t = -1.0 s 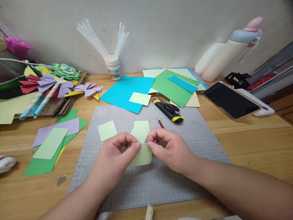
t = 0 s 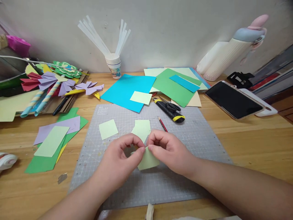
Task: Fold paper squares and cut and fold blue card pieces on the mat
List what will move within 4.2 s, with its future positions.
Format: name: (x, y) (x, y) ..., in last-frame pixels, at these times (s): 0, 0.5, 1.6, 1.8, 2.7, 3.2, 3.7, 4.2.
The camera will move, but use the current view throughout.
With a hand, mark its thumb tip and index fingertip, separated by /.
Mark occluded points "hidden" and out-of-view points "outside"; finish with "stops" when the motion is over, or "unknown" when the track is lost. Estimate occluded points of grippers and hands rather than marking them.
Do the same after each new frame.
pale green paper square: (147, 158) (153, 160) (146, 154) (148, 156) (142, 140) (143, 144) (145, 153) (147, 158)
left hand: (145, 147)/(144, 152) (140, 152)/(139, 155) (141, 148)/(141, 153) (143, 153)/(144, 157) (132, 131)/(130, 137) (137, 132)/(136, 133) (142, 143)/(140, 148) (140, 147)/(139, 153)
right hand: (149, 148)/(154, 151) (151, 145)/(156, 149) (150, 150)/(149, 153) (151, 153)/(150, 157) (155, 133)/(156, 135) (145, 138)/(153, 144) (144, 143)/(148, 148) (147, 145)/(151, 150)

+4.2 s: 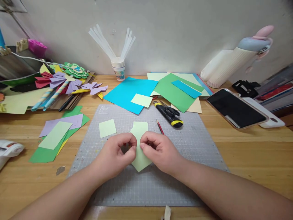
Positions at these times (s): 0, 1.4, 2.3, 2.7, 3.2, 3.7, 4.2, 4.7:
pale green paper square: (140, 158) (143, 135) (138, 148) (140, 155) (135, 142) (139, 157) (143, 154) (139, 145)
left hand: (134, 148)/(133, 154) (138, 139)/(133, 144) (137, 140)/(136, 145) (138, 149)/(138, 155) (126, 132)/(125, 138) (136, 148)/(137, 152) (129, 146)/(129, 151) (132, 140)/(131, 145)
right hand: (142, 146)/(145, 151) (144, 129)/(148, 135) (143, 142)/(143, 145) (146, 150)/(145, 153) (157, 131)/(157, 133) (142, 151)/(144, 154) (148, 145)/(150, 151) (147, 141)/(145, 140)

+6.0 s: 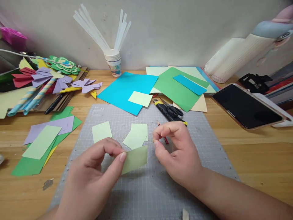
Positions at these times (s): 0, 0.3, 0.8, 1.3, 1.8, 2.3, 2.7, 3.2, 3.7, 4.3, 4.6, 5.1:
pale green paper square: (134, 159) (140, 165) (141, 172) (144, 165) (140, 158) (139, 168) (143, 167) (142, 160) (142, 161) (137, 168) (137, 167) (136, 172)
left hand: (121, 153)/(122, 160) (132, 155)/(133, 159) (131, 161)/(129, 169) (137, 155)/(137, 155) (127, 159)/(132, 162) (130, 167)/(134, 170) (140, 164)/(138, 160) (140, 154)/(131, 160) (135, 150)/(131, 155) (132, 150)/(132, 151) (131, 149)/(129, 153) (136, 151)/(135, 160)
right hand: (157, 143)/(161, 141) (148, 154)/(149, 149) (147, 161)/(148, 159) (151, 150)/(152, 145) (149, 159)/(145, 162) (149, 162)/(141, 170) (137, 163)/(137, 153) (138, 153)/(142, 147) (141, 147)/(147, 148) (140, 152)/(142, 151) (142, 151)/(141, 150) (147, 161)/(141, 164)

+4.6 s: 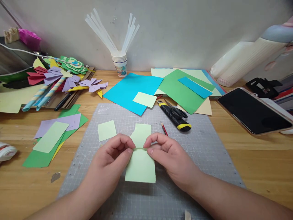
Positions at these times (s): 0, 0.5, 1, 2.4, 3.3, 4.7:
pale green paper square: (141, 165) (141, 169) (142, 163) (143, 164) (145, 161) (148, 163)
left hand: (136, 147)/(134, 151) (141, 150)/(140, 158) (139, 155)/(140, 159) (138, 154)/(138, 161) (138, 157)/(139, 165) (141, 153)/(139, 160)
right hand: (146, 149)/(146, 148) (151, 159)/(145, 162) (145, 156)/(145, 156) (144, 155)/(145, 159) (145, 161)/(143, 161) (144, 151)/(147, 159)

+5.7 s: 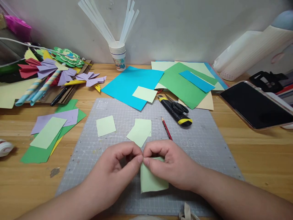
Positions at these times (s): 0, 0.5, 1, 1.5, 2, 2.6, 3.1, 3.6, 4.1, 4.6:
pale green paper square: (154, 175) (154, 174) (154, 171) (155, 169) (153, 159) (153, 158) stops
left hand: (144, 155)/(141, 168) (144, 154)/(139, 166) (144, 153)/(138, 168) (143, 152)/(139, 164) (144, 149)/(139, 161) (143, 149)/(140, 162) (141, 148)/(138, 161) (143, 149)/(139, 159) stops
right hand: (147, 164)/(149, 170) (143, 158)/(150, 165) (142, 158)/(149, 162) (141, 154)/(148, 160) (144, 147)/(148, 151) (142, 152)/(148, 155) (142, 156)/(149, 154) (142, 151)/(150, 151) (142, 156)/(149, 153) (141, 154)/(150, 152)

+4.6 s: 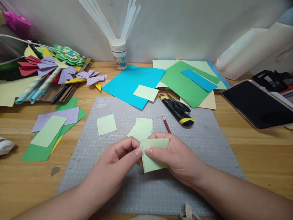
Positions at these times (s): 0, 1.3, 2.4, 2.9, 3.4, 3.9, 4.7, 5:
pale green paper square: (154, 155) (154, 147) (152, 140) (153, 141) (151, 138) stops
left hand: (145, 149)/(139, 159) (146, 149)/(143, 159) (147, 148)/(146, 159) (147, 151)/(145, 164) (148, 147)/(145, 158) (145, 148)/(146, 159) (147, 149)/(147, 161) (145, 148)/(146, 157)
right hand: (143, 154)/(151, 151) (144, 156)/(142, 148) (144, 152)/(142, 149) (144, 150)/(140, 147) (144, 148)/(143, 150) stops

